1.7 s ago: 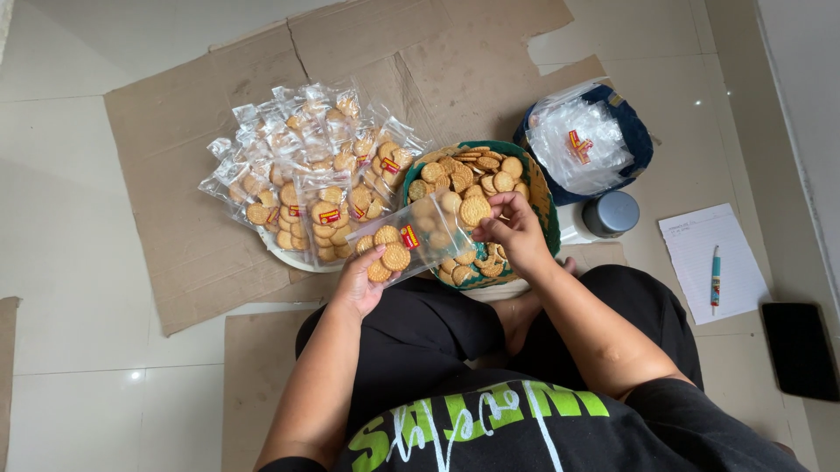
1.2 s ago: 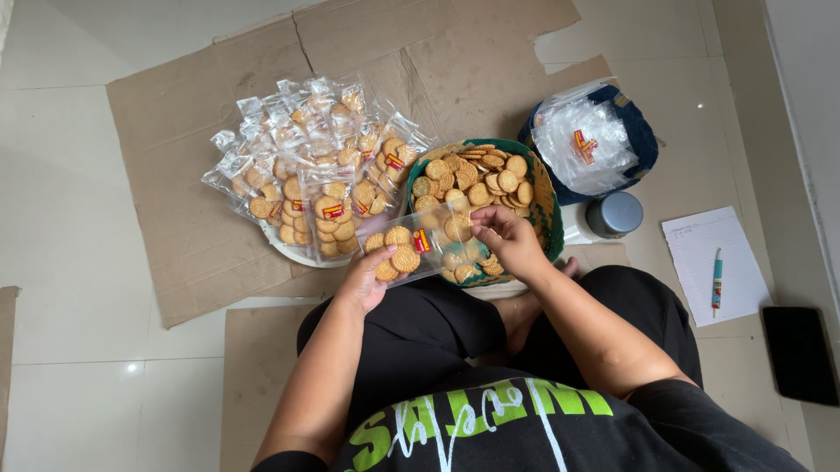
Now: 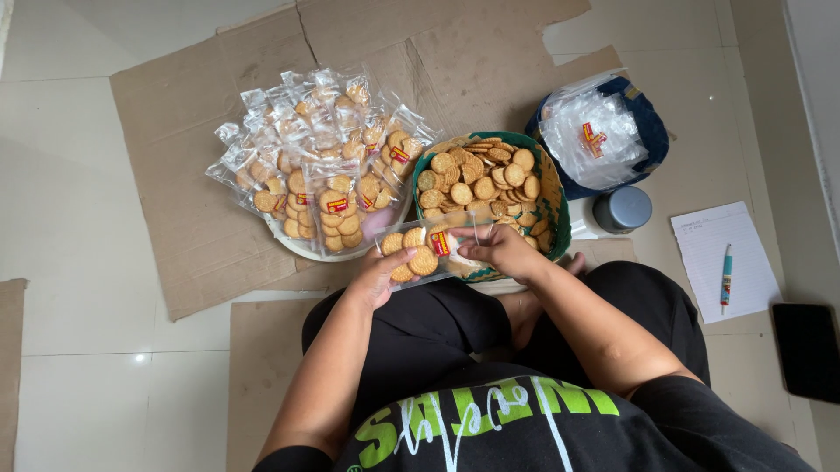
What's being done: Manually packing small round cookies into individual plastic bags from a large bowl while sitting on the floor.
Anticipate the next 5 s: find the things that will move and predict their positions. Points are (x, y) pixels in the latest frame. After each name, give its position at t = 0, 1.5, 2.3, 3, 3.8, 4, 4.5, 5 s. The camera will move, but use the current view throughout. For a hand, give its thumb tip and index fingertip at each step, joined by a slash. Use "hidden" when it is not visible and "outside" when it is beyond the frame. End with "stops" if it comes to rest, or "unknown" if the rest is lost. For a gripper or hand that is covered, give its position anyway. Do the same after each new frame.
clear plastic bag of cookies with red label: (423, 249) (464, 266) (398, 230) (399, 230) (416, 233) (430, 238) (438, 243) (443, 253)
small round cookie: (442, 243) (466, 260) (389, 225) (390, 226) (410, 231) (422, 235) (430, 239) (434, 247)
small round cookie: hidden hidden hidden hidden (487, 207) (491, 199) (478, 177) (452, 212)
left hand: (418, 249)/(412, 244) (465, 289)/(464, 267) (410, 241)/(400, 225) (409, 241)/(400, 227) (426, 256)/(419, 235) (435, 262)/(431, 246) (440, 269)/(435, 253) (444, 275)/(439, 259)
right hand: (462, 256)/(452, 232) (494, 262)/(482, 255) (519, 225)/(515, 222) (466, 228)/(464, 220) (492, 208)/(496, 202) (499, 200)/(500, 193) (485, 177)/(487, 160) (459, 211)/(452, 205)

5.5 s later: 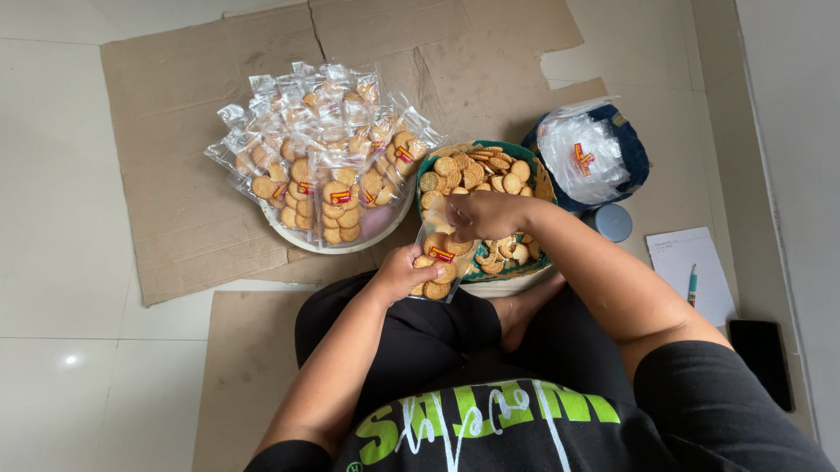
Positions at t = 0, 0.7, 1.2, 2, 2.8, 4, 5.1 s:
clear plastic bag of cookies with red label: (440, 256) (441, 254) (440, 254) (420, 238) (444, 246) (447, 260) (452, 271)
small round cookie: (436, 245) (437, 244) (432, 245) (405, 233) (431, 242) (436, 255) (446, 263)
small round cookie: (457, 243) (454, 249) (452, 249) (423, 228) (453, 241) (458, 258) (464, 272)
small round cookie: hidden hidden hidden hidden (490, 189) (477, 191) (465, 246)
left hand: (447, 273)/(441, 260) (446, 274)/(444, 249) (447, 272)/(443, 247) (421, 243)/(416, 230) (451, 258)/(445, 238) (451, 277)/(450, 254) (457, 287)/(456, 266)
right hand: (456, 242)/(460, 228) (456, 242)/(458, 234) (456, 237)/(444, 232) (479, 227)/(490, 219) (495, 195)/(497, 177) (479, 200)/(491, 177) (477, 255)/(478, 243)

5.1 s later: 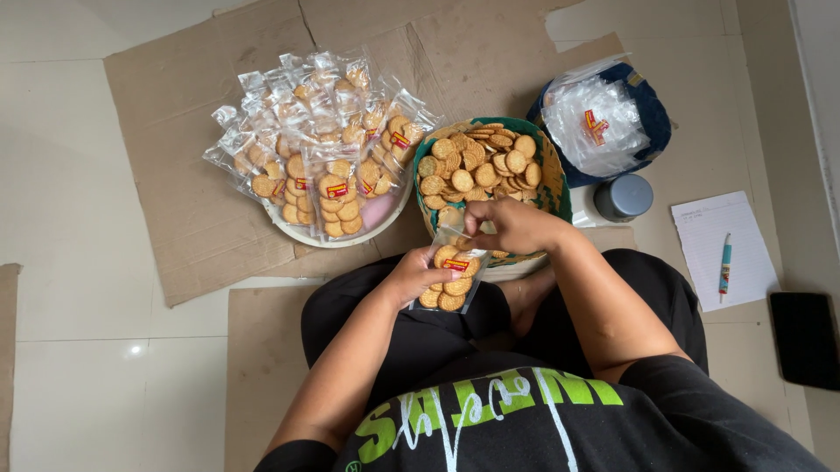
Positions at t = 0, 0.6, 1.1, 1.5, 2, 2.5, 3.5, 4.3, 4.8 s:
clear plastic bag of cookies with red label: (453, 265) (456, 270) (451, 264) (396, 229) (411, 237) (412, 238) (431, 249) (440, 258) (439, 253)
small round cookie: (446, 257) (448, 261) (441, 257) (383, 232) (398, 239) (400, 240) (420, 251) hidden hidden
small round cookie: (466, 265) (470, 269) (464, 262) (403, 221) (418, 229) (421, 232) (444, 248) (453, 256) (452, 253)
small round cookie: (462, 240) (461, 245) (444, 245) (378, 218) (395, 221) (399, 223) (422, 235) (435, 241) (435, 236)
small round cookie: hidden hidden hidden hidden hidden hidden (448, 182) (446, 212) (447, 212)
left hand: (459, 281)/(457, 259) (458, 285)/(458, 260) (455, 269)/(454, 247) (403, 232)/(393, 216) (414, 239)/(404, 221) (422, 245)/(410, 221) (440, 261)/(434, 234) (445, 270)/(441, 244) (447, 264)/(441, 243)
right hand: (475, 248)/(475, 236) (473, 248)/(467, 240) (458, 235)/(452, 216) (513, 201)/(513, 190) (474, 244)/(473, 236) (479, 220)/(476, 208) (448, 186)/(458, 164) (453, 212)/(443, 218) (458, 229)/(451, 220)

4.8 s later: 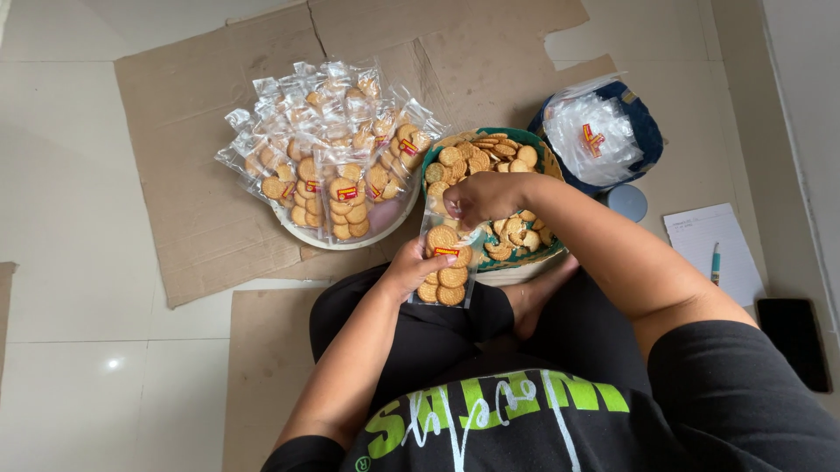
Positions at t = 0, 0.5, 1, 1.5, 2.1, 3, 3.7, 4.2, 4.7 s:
clear plastic bag of cookies with red label: (446, 254) (448, 254) (447, 252) (449, 253) (451, 254) (475, 261) (482, 285) (478, 278) (487, 283)
small round cookie: (442, 239) (442, 238) (441, 236) (443, 237) (445, 238) (462, 239) (466, 267) (463, 261) (469, 270)
small round cookie: (455, 214) (464, 227) (464, 227) (464, 229) (468, 235) (487, 237) hidden hidden hidden
left hand: (454, 265)/(448, 245) (455, 265)/(450, 245) (454, 259)/(449, 243) (458, 260)/(453, 246) (455, 263)/(451, 244) (475, 244)/(474, 236) (468, 255)/(465, 254) (455, 237)/(457, 244) (466, 255)/(467, 251)
right hand: (466, 230)/(459, 221) (471, 222)/(463, 220) (470, 227)/(461, 223) (472, 227)/(463, 219) (469, 233)/(464, 224) (479, 224)/(480, 210) (467, 249)/(470, 244) (477, 229)/(483, 236) (459, 252)/(476, 249)

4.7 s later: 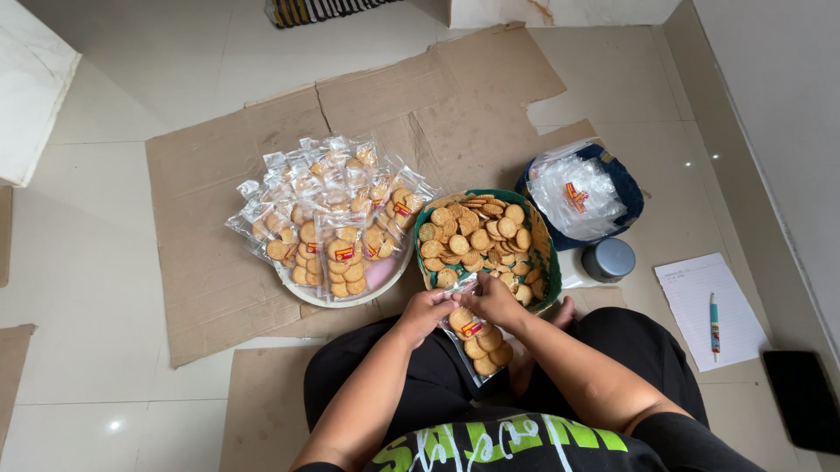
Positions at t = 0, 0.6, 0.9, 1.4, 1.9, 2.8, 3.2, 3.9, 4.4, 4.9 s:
small round cookie: (461, 319) (455, 309) (464, 312) (461, 319) (465, 309) (464, 314) (467, 312) (464, 317) (468, 310) (482, 316)
left hand: (457, 305)/(458, 300) (447, 288)/(446, 293) (454, 297)/(453, 298) (462, 303)/(458, 303) (452, 292)/(448, 298) (458, 297)/(453, 301) (454, 297)/(450, 304) (457, 303)/(454, 305) (456, 294)/(456, 299) (475, 301)/(469, 306)
right hand: (450, 301)/(467, 298) (465, 278)/(472, 287) (465, 280)/(475, 289) (460, 299)/(465, 297) (469, 275)/(473, 283) (472, 280)/(473, 289) (473, 276)/(472, 284) (460, 293)/(471, 290) (485, 272)/(481, 282) (490, 294)/(492, 296)

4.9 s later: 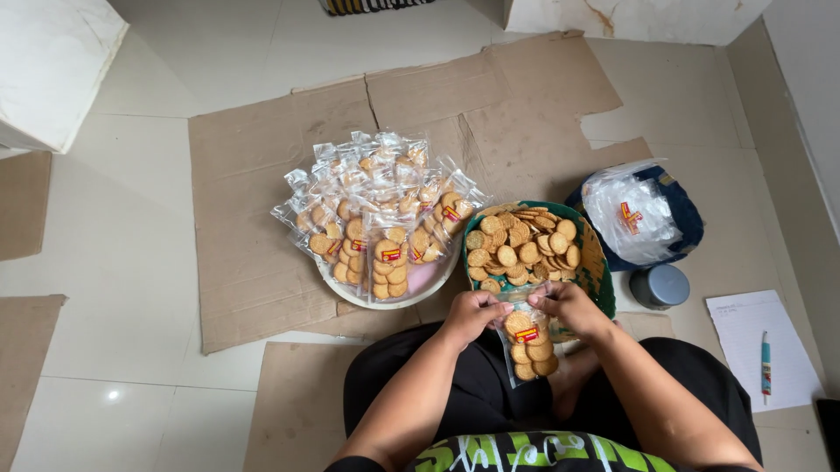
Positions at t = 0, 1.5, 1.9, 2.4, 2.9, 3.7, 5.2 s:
clear plastic bag of cookies with red label: (528, 337) (413, 236) stops
empty clear plastic bag with red label: hidden (644, 212) (624, 217) (632, 212) (622, 216) (497, 340) (484, 330)
left hand: (511, 307)/(503, 312) (529, 332)/(528, 341) (510, 317)/(511, 326) (498, 314)/(498, 320) (491, 310)/(491, 314) (495, 299)/(489, 271) (483, 314)/(491, 292)
right hand: (528, 302)/(529, 304) (567, 195)/(567, 186) (600, 245)/(628, 224) (597, 249)/(617, 226) (607, 241)/(605, 225) (498, 292)/(503, 299) (510, 324)/(517, 319)

